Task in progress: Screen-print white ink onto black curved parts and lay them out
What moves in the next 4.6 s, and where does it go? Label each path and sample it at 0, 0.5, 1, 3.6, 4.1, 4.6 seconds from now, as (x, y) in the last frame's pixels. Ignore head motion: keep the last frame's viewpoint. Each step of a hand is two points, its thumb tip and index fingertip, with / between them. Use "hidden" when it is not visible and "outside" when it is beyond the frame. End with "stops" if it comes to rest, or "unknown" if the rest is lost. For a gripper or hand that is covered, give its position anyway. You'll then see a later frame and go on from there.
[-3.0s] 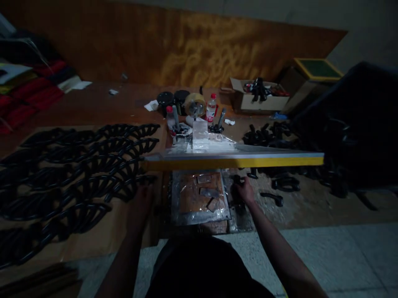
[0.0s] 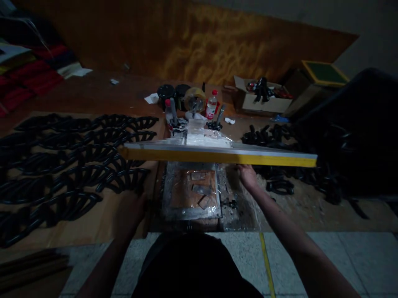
aluminium screen-printing frame: (216, 153) (216, 153) (209, 180) (223, 158) (233, 149) (209, 183)
black curved handle: (239, 168) (204, 180) hidden hidden hidden (120, 208)
black curved handle: hidden (238, 164) hidden (234, 173) (196, 183) hidden
right hand: (236, 174)/(230, 173) (210, 181)/(207, 176) (220, 172)/(219, 180) (233, 167)/(236, 164) (202, 186)/(196, 182) (228, 164)/(230, 160)

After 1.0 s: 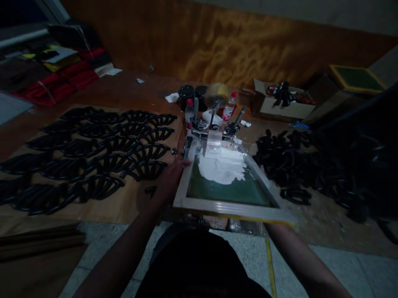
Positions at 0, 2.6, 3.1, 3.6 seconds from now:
aluminium screen-printing frame: (226, 178) (237, 160) (249, 152) (220, 183)
black curved handle: hidden (247, 175) (210, 181) hidden
right hand: (235, 172)/(233, 180) (247, 170)/(250, 167) (216, 184)/(210, 179) (243, 165)/(245, 162)

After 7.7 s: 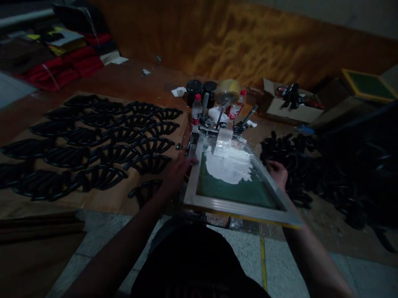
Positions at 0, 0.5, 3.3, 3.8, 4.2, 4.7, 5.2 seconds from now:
aluminium screen-printing frame: (234, 177) (219, 179) (265, 152) (265, 150) (218, 179) stops
small ink squeegee: (224, 140) (214, 166) (228, 124) (228, 124) (228, 124) (216, 181) (214, 154)
black curved handle: hidden hidden (225, 173) (213, 177) hidden hidden hidden
left hand: (189, 158)/(196, 162) (194, 179)/(192, 172) (136, 194)/(134, 196) (191, 128)/(204, 131) (194, 180)/(189, 170) stops

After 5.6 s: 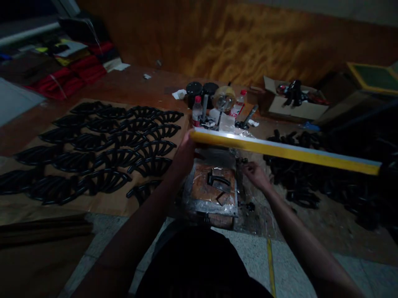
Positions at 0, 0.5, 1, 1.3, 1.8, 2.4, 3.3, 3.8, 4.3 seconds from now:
aluminium screen-printing frame: (271, 150) (270, 150) (270, 150) (270, 150) (232, 180) (221, 181) (236, 177) (241, 137) (241, 137)
small ink squeegee: (227, 124) (227, 124) (227, 124) (227, 124) (227, 124) (214, 184) (223, 144) (223, 144) hidden
black curved handle: (218, 179) (195, 195) (126, 198) (125, 199) (125, 199) (125, 199) (125, 199) (125, 199) hidden
black curved handle: (286, 209) (286, 209) (263, 188) (213, 180) hidden hidden hidden (216, 180) (113, 219)
left hand: (191, 135)/(200, 134) (189, 184)/(193, 186) (137, 194)/(135, 202) (163, 156)/(166, 160) (191, 170)/(197, 170) (194, 185)/(194, 177) (188, 160)/(197, 165) (208, 177)/(214, 182) (133, 208)/(140, 207)
right hand: (244, 166)/(244, 167) (223, 192)/(219, 188) (264, 186)/(262, 183) (223, 184)/(215, 177) unknown

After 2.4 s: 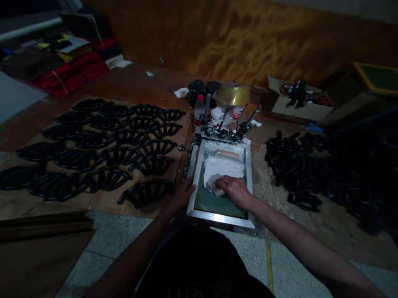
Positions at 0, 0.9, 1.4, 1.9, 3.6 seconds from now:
aluminium screen-printing frame: (222, 181) (237, 178) (243, 137) stops
small ink squeegee: (215, 185) (225, 145) (225, 145) hidden hidden
black curved handle: hidden hidden (218, 181) (112, 219) (120, 198)
left hand: (195, 185)/(194, 177) (190, 161)/(198, 165) (210, 178)/(215, 183) (134, 207)/(140, 206) (138, 204)/(135, 203)
right hand: (225, 187)/(217, 185) (259, 146)/(255, 144) (224, 181)/(222, 178) (163, 214)/(157, 209) (163, 196)/(169, 198)

